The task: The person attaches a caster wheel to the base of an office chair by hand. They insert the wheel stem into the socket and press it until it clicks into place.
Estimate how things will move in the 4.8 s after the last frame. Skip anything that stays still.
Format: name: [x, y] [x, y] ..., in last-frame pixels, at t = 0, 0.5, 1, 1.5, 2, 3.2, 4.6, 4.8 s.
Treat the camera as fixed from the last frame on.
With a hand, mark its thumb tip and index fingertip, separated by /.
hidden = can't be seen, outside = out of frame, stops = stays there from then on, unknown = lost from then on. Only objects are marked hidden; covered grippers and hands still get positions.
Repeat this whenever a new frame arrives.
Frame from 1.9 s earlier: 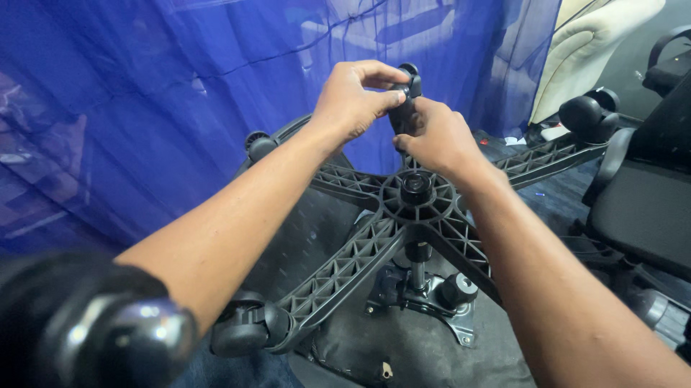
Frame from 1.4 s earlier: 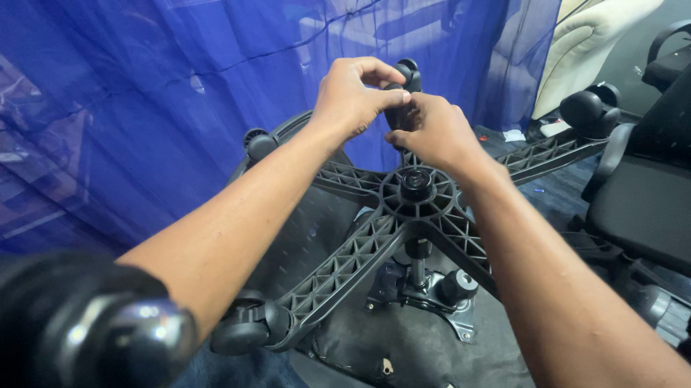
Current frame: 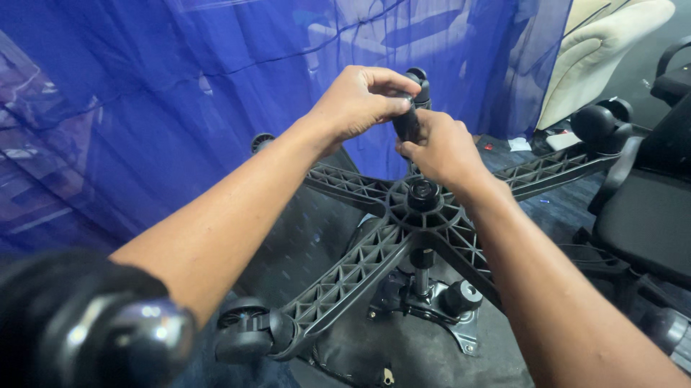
black-handled screwdriver: [407, 125] [407, 124] [407, 123] [405, 125] [408, 124] [363, 147] [321, 128] [323, 124]
left hand: [410, 106]/[417, 86] [404, 107]/[415, 86] [408, 104]/[417, 88] [410, 105]/[402, 92] [416, 106]/[412, 88] [348, 162]/[366, 151] [308, 153]/[318, 142] [309, 150]/[319, 141]
right hand: [398, 147]/[407, 130] [401, 142]/[404, 126] [401, 146]/[413, 122] [396, 147]/[413, 129] [401, 149]/[418, 128] [383, 133]/[390, 128] [321, 115]/[327, 99] [320, 108]/[327, 92]

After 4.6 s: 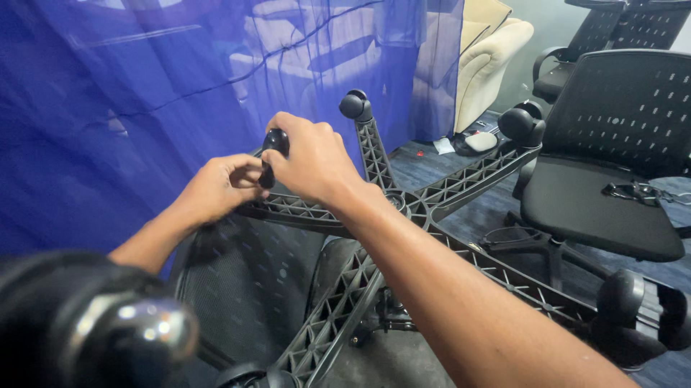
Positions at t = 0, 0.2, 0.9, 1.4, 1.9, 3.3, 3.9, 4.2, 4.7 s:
black-handled screwdriver: [270, 165] [272, 161] [259, 162] [255, 159] [262, 159] [264, 163] [269, 167] [273, 168] [274, 164]
left hand: [259, 192]/[267, 179] [259, 188]/[268, 177] [256, 189]/[252, 180] [258, 182]/[259, 176] [267, 177]/[273, 162] [280, 181]/[278, 163] [279, 181]/[282, 163] [273, 174]/[278, 158] [278, 175]/[279, 156]
right hand: [271, 154]/[274, 137] [269, 147]/[273, 130] [256, 146]/[259, 129] [259, 141]/[251, 130] [268, 150]/[268, 138] [263, 145]/[297, 153] [268, 142]/[303, 152] [284, 163]/[295, 152] [285, 160]/[296, 154]

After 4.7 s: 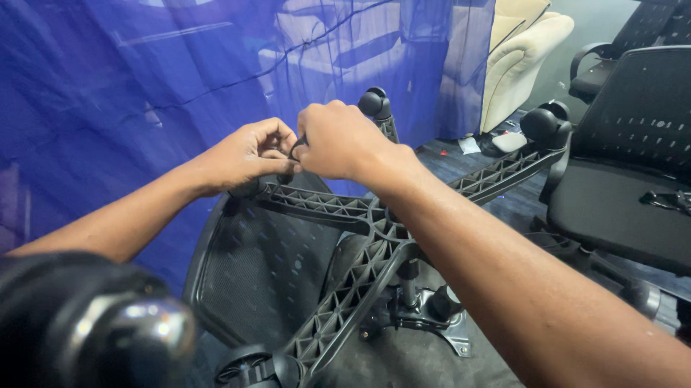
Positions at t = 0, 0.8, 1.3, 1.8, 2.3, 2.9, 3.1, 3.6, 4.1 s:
black-handled screwdriver: [293, 156] [295, 156] [295, 157] [295, 157] [288, 154] [282, 150] [277, 154] stops
left hand: [296, 167]/[298, 148] [295, 170]/[300, 152] [296, 170]/[301, 162] [296, 169]/[307, 157] [295, 171]/[289, 152] [288, 173]/[278, 150] [289, 176]/[281, 151] [296, 173]/[287, 156] [288, 174]/[289, 157]
right hand: [304, 152]/[315, 146] [297, 150]/[306, 136] [300, 155]/[311, 141] [299, 154]/[312, 143] [301, 158]/[304, 143] [289, 148]/[296, 137] [290, 143]/[296, 139] [269, 131]/[307, 138] [280, 134]/[311, 138]

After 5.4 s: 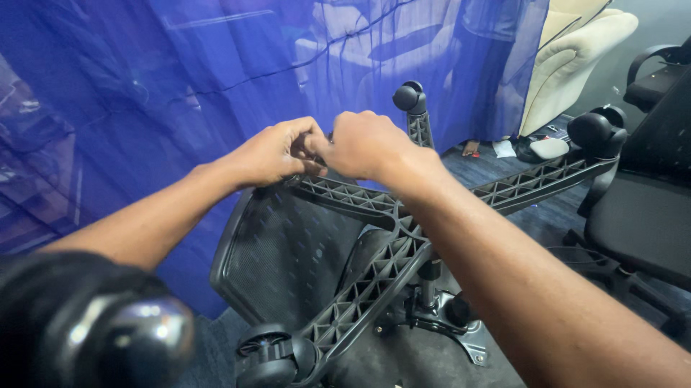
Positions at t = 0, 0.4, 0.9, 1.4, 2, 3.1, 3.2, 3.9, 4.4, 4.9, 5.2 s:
black-handled screwdriver: [317, 154] [311, 154] [309, 164] [321, 156] [332, 153] [337, 168] [336, 171] [362, 167] [354, 156] [340, 148] [339, 160]
left hand: [319, 171]/[322, 152] [324, 176]/[326, 157] [325, 183]/[328, 163] [325, 177]/[322, 154] [335, 170]/[336, 156] [349, 183]/[345, 166] [350, 187]/[342, 170] [362, 185]/[353, 166] [355, 169]/[352, 145] [352, 164]/[346, 148] [344, 172]/[335, 154]
right hand: [312, 143]/[343, 150] [322, 138]/[347, 152] [314, 144]/[346, 179] [331, 156]/[351, 155] [341, 155]/[343, 141] [366, 177]/[369, 178] [369, 182]/[365, 178] [386, 179]/[372, 160] [369, 149]/[390, 171] [354, 158]/[365, 133] [352, 141]/[370, 174]

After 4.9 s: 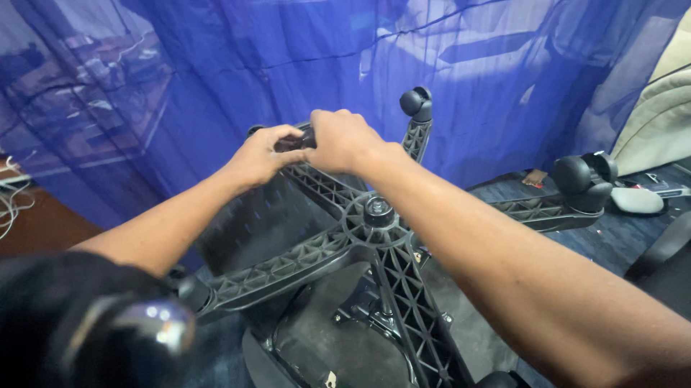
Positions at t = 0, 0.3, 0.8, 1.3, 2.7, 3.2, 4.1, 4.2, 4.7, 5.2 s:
black-handled screwdriver: [294, 141] [291, 153] [285, 160] [287, 161] [286, 168] [299, 171] [282, 161] [293, 164] [290, 170] [283, 172]
left hand: [307, 159]/[308, 143] [301, 165]/[297, 146] [292, 176]/[299, 155] [300, 177]/[302, 159] [293, 181]/[300, 164] [292, 181]/[298, 164] [292, 174]/[295, 158] [293, 177]/[298, 158] [290, 179]/[300, 156] [289, 187]/[300, 165]
right hand: [295, 152]/[318, 132] [295, 137]/[314, 171] [293, 144]/[307, 180] [303, 159]/[323, 182] [299, 166]/[322, 185] [304, 149]/[310, 184] [294, 161]/[316, 163] [299, 141]/[303, 176] [302, 168]/[322, 189] [291, 181]/[311, 172]

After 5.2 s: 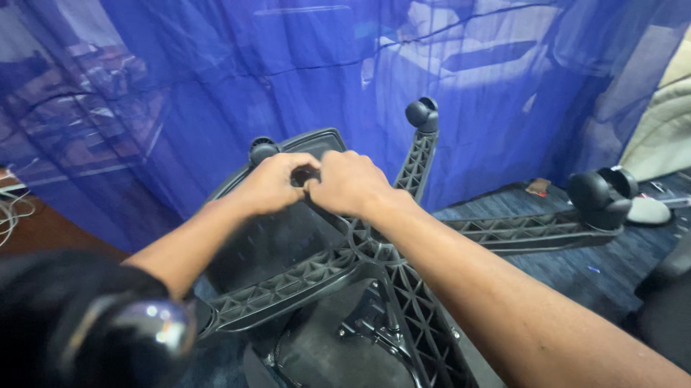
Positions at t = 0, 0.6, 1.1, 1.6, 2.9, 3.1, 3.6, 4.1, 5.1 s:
black-handled screwdriver: [303, 176] [308, 163] [336, 184] [329, 209] [390, 132] [388, 148] [381, 173] [386, 176] [388, 175]
left hand: [308, 191]/[321, 169] [314, 178]/[318, 165] [327, 211]/[341, 199] [349, 230]/[359, 213] [397, 204]/[398, 197] [393, 190]/[387, 179] [390, 176]/[386, 169] [397, 175]/[382, 154] [399, 174]/[392, 152]
right hand: [311, 185]/[332, 177] [316, 167]/[333, 174] [346, 178]/[363, 191] [346, 212]/[359, 202] [392, 81]/[403, 69] [381, 109]/[392, 98] [369, 150]/[383, 132] [371, 148]/[382, 136] [373, 140]/[386, 130]

